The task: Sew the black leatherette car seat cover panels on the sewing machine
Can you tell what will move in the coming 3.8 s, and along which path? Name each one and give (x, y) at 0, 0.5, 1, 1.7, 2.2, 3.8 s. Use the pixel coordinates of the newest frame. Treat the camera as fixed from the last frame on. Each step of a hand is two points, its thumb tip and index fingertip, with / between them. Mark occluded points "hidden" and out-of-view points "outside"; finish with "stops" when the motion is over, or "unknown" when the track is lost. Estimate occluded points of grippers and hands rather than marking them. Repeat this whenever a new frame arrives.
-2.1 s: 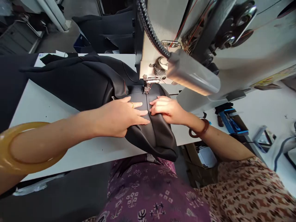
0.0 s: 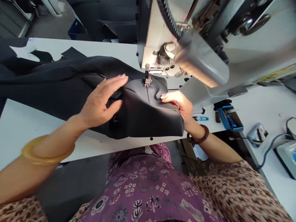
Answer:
black leatherette car seat cover: (99, 83) (100, 89) (92, 90) (97, 91) (93, 87) (96, 80)
left hand: (125, 101)/(130, 87) (133, 95)/(127, 91) (132, 114)/(131, 118) (127, 117)/(145, 112) (129, 112)/(143, 109) (132, 98)/(132, 96)
right hand: (168, 102)/(164, 104) (144, 119)/(155, 108) (160, 127)/(162, 130) (167, 106)/(160, 104) (160, 102)/(159, 104) (162, 90)/(151, 90)

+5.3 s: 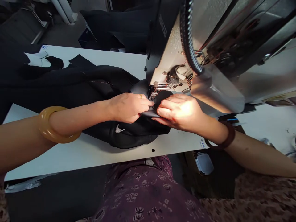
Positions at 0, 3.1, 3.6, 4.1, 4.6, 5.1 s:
black leatherette car seat cover: (102, 93) (115, 119) (113, 119) (113, 99) (111, 93) (105, 97)
left hand: (138, 110)/(145, 111) (132, 95)/(147, 101) (131, 94)/(148, 98) (137, 115)/(147, 107) (139, 113)/(144, 109) (143, 111)/(152, 105)

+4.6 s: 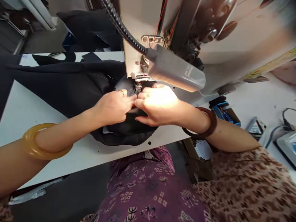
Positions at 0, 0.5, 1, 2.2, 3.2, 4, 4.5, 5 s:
black leatherette car seat cover: (95, 93) (91, 97) (87, 93) (98, 137) (96, 146) (94, 141) (98, 142) (99, 144)
left hand: (128, 108)/(133, 104) (131, 106)/(139, 99) (124, 98)/(133, 100) (130, 99)/(129, 105) (100, 109)/(103, 107) (122, 94)/(133, 99) (120, 97)/(131, 99) (121, 98)/(130, 101)
right hand: (137, 121)/(140, 111) (150, 108)/(147, 109) (148, 106)/(141, 104) (147, 104)/(144, 107) (145, 102)/(140, 99) (145, 101)/(142, 102) (144, 97)/(144, 100) (143, 91)/(141, 95)

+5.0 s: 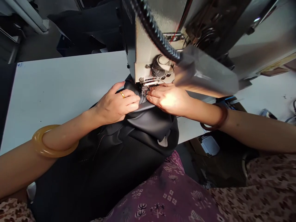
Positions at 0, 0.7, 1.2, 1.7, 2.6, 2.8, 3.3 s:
black leatherette car seat cover: (109, 157) (105, 157) (113, 156) (119, 156) (115, 162) (117, 161) (118, 160)
left hand: (127, 104)/(137, 106) (135, 105)/(141, 105) (138, 104)/(143, 102) (139, 105)/(143, 100) (138, 105)/(140, 99) stops
right hand: (151, 94)/(147, 98) (152, 110)/(147, 103) (152, 106)/(148, 102) unknown

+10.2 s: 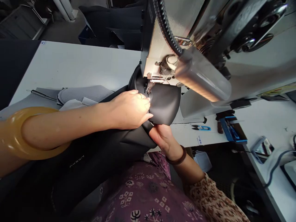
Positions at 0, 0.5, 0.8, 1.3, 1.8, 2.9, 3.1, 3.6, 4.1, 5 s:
black leatherette car seat cover: (99, 148) (98, 145) (98, 141) (104, 126) (92, 120) (97, 114) (95, 111) (94, 113) (100, 117) (104, 118)
left hand: (151, 115)/(147, 107) (148, 116)/(147, 109) (146, 110)/(149, 103) (151, 124)/(145, 113) (158, 123)/(144, 115) (153, 123)/(142, 111) (151, 122)/(139, 111) (144, 113)/(138, 109) (145, 102)/(136, 101) (143, 103)/(136, 100)
right hand: (161, 99)/(149, 98) (161, 95)/(148, 98) (154, 98)/(146, 104) (156, 114)/(148, 107) (152, 100)/(152, 101) (150, 107)/(150, 107) (151, 106)/(150, 107) (155, 106)/(153, 105) unknown

